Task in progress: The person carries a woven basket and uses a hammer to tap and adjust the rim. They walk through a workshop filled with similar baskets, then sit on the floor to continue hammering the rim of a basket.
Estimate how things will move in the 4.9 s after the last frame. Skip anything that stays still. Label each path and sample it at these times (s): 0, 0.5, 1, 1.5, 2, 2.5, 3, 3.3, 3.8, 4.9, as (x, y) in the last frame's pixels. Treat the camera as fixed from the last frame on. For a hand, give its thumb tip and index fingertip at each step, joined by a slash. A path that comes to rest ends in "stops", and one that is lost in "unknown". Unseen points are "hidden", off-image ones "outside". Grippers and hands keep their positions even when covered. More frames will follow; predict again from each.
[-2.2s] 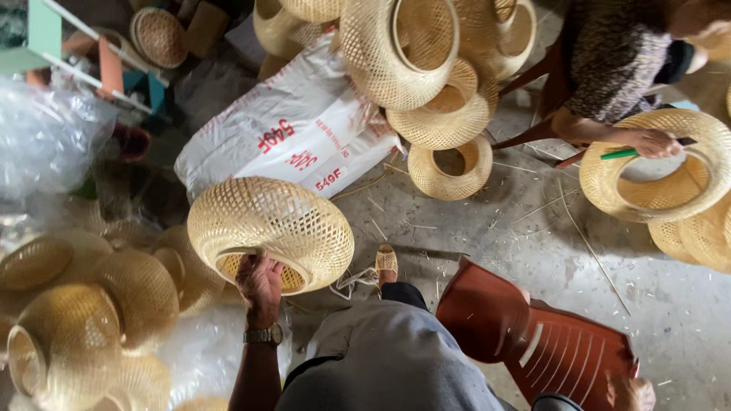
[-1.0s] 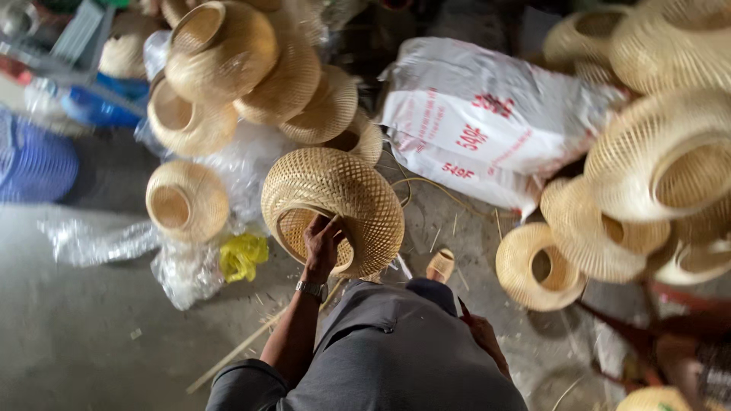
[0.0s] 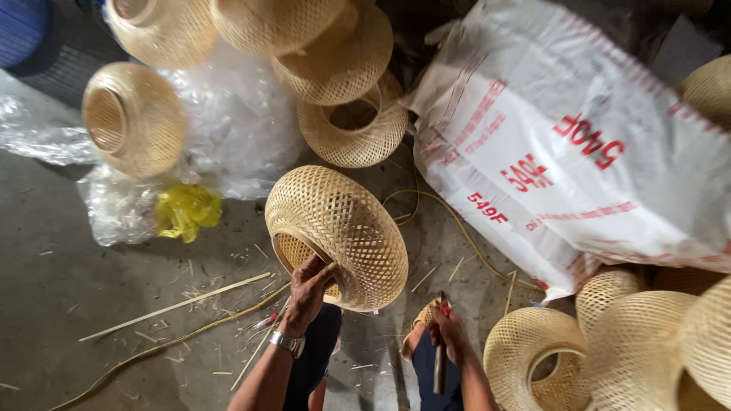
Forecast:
round woven bamboo basket: (336, 237) (358, 232) (372, 237) (374, 242) (360, 362) outside outside outside outside outside
knife-like metal tool with red band: (441, 340) (431, 288) (439, 290) (445, 305) (452, 390) outside outside outside outside outside
left hand: (333, 264)/(337, 248) (357, 255)/(362, 247) (367, 252)/(371, 246) (371, 257)/(374, 252) (371, 352)/(373, 347) outside outside outside outside outside
right hand: (432, 302)/(432, 308) (429, 268)/(424, 271) (434, 270)/(434, 265) (439, 289)/(441, 281) (447, 368)/(451, 367) outside outside outside outside outside

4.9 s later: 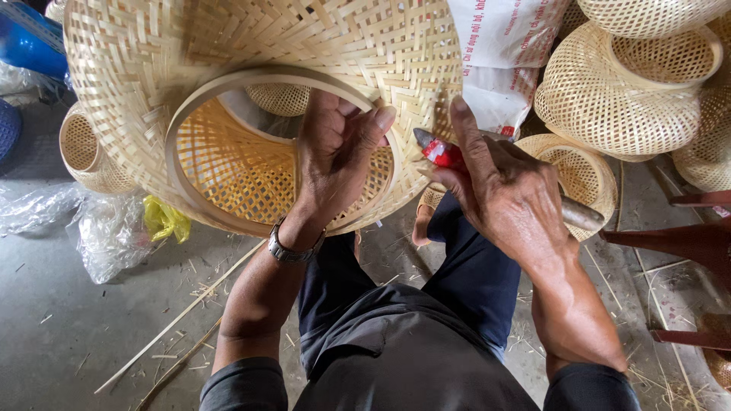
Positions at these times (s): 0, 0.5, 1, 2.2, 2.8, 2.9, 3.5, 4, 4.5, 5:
round woven bamboo basket: (265, 97) (294, 84) (361, 87) (388, 169) (257, 153) (235, 144) (223, 155) stops
round woven bamboo basket: (653, 14) (653, 14) (653, 14) (653, 14) (653, 14) (653, 14) (653, 14) (653, 14) outside outside
knife-like metal tool with red band: (505, 179) (492, 178) (463, 215) (445, 249) (420, 199) (423, 198) (437, 227) (537, 166) outside outside
left hand: (385, 112)/(366, 84) (392, 140)/(381, 123) (446, 170)/(451, 126) (373, 166)/(367, 168) (247, 117)/(247, 124) (242, 113)/(241, 120) (309, 165)/(305, 152) (375, 202)/(369, 189) (390, 189)/(386, 170) (391, 189)/(386, 170)
right hand: (432, 179)/(462, 100) (492, 130)/(492, 108) (467, 179)/(457, 186) (433, 214)/(435, 217) (407, 187)/(395, 188) (408, 190)/(399, 190) (421, 197)/(419, 204) (516, 135)/(515, 141) outside outside

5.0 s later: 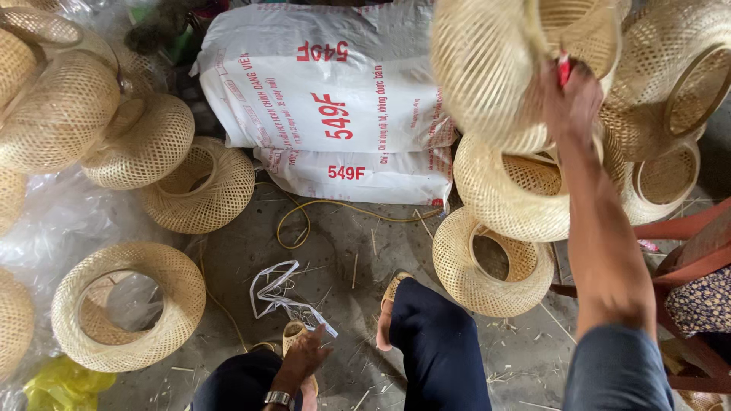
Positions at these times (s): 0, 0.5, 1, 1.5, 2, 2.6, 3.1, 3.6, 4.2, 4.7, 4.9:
round woven bamboo basket: (525, 64) (341, 225) (320, 261) (271, 226) (291, 223) (227, 238) (215, 257) (225, 252) (239, 248) stops
knife-like metal tool with red band: (564, 91) (425, 329) outside outside outside outside outside outside outside outside outside
left hand: (335, 348)/(324, 321) outside/(165, 376) (228, 371)/(258, 338) outside/(234, 387) outside/(240, 375) outside outside outside outside outside outside
right hand: (539, 61)/(544, 64) (385, 327)/(385, 322) outside outside/(450, 373) outside/(447, 351) outside/(432, 382) outside outside outside outside outside

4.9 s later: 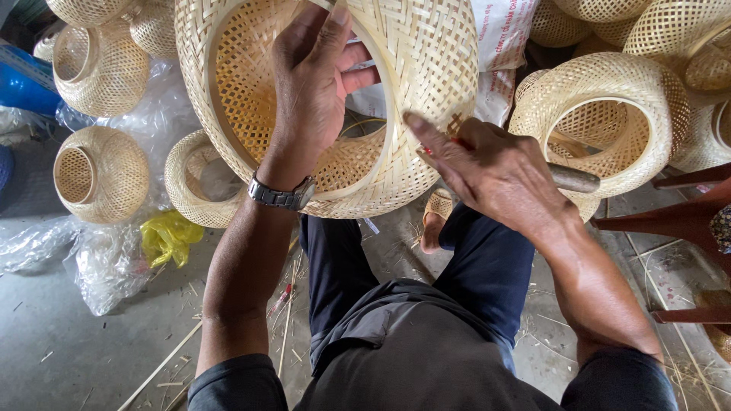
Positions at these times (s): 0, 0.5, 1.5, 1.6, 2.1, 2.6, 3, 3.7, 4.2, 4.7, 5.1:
round woven bamboo basket: (326, 94) (316, 93) (289, 95) (279, 96) (299, 125) (322, 141) (331, 140) (327, 100) (317, 93) (328, 104) (331, 114)
knife-like metal tool with red band: (505, 167) (462, 197) (478, 173) (472, 168) (447, 161) (451, 183) (452, 194) (472, 188) (476, 153) (459, 159) (444, 185)
left hand: (334, 11)/(364, 7) (325, 25)/(349, 5) (336, 102)/(346, 97) (340, 118)/(349, 113) (354, 187)/(363, 177) (353, 192)/(359, 180) (286, 124)/(299, 111) (350, 94)/(361, 82) (360, 121)/(369, 109) (360, 154)/(371, 139) (378, 148)/(367, 139)
right hand: (431, 158)/(414, 120) (421, 194)/(412, 153) (467, 129)/(472, 99) (453, 126)/(462, 95) (410, 161)/(424, 96) (425, 177)/(426, 137) (422, 184)/(432, 149) (449, 162)/(463, 136) (455, 114)/(458, 105) (437, 126)/(435, 127) (426, 155)/(428, 163)

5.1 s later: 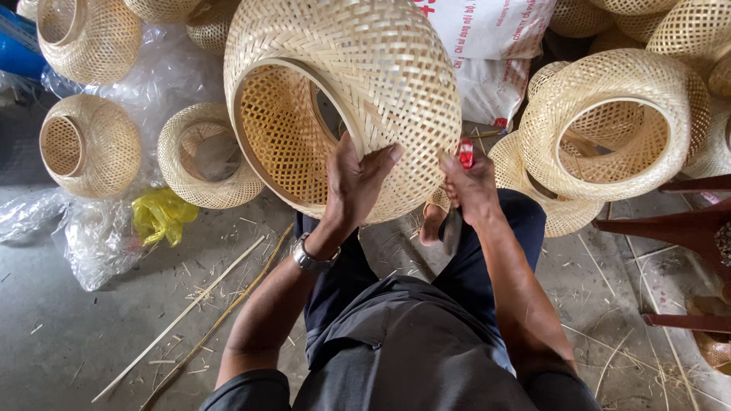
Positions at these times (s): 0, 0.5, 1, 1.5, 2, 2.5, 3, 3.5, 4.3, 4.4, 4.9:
round woven bamboo basket: (343, 105) (348, 103) (311, 108) (299, 130) (305, 143) (365, 111) (386, 86) (376, 75) (361, 97) (369, 115) (380, 115)
knife-like metal tool with red band: (459, 188) (469, 183) (477, 160) (439, 183) (441, 203) (492, 195) (491, 195) (514, 175) (470, 201) (485, 197) (504, 183)
left hand: (395, 149)/(382, 137) (401, 172)/(385, 140) (379, 212)/(362, 189) (363, 235)/(348, 211) (276, 179)/(295, 148) (380, 119)/(387, 96) (438, 116)/(441, 91) (436, 136)/(436, 105) (359, 75)/(373, 65) (365, 81)/(381, 70) (353, 92)/(382, 76)
right hand: (443, 155)/(443, 163) (448, 152)/(447, 142) (451, 149)/(459, 90) (404, 179)/(419, 122) (413, 199)/(427, 149) (474, 176)/(495, 135) (480, 171)/(498, 135) (507, 155)/(517, 108) (446, 187)/(465, 145) (460, 174)/(478, 135) (469, 163)/(490, 117)

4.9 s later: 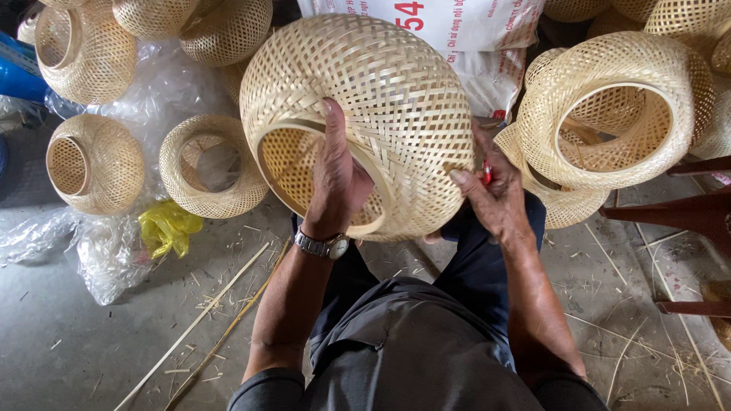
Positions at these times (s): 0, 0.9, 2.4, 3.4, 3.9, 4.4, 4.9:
round woven bamboo basket: (358, 128) (340, 144) (282, 107) (285, 118) (251, 122) (268, 134) (288, 128)
knife-like metal tool with red band: (488, 188) (468, 203) (452, 155) (435, 182) (420, 179) (439, 172) (483, 165)
left hand: (324, 109)/(359, 88) (281, 142)/(325, 117) (345, 144)/(355, 137) (349, 141)/(359, 148) (363, 149)/(369, 145) (334, 150)/(356, 167) (318, 134)/(343, 135)
right hand: (451, 170)/(471, 122) (432, 198)/(469, 127) (414, 157)/(413, 107) (402, 176)/(410, 114) (388, 173)/(393, 116) (405, 148)/(400, 118) (415, 174)/(400, 109)

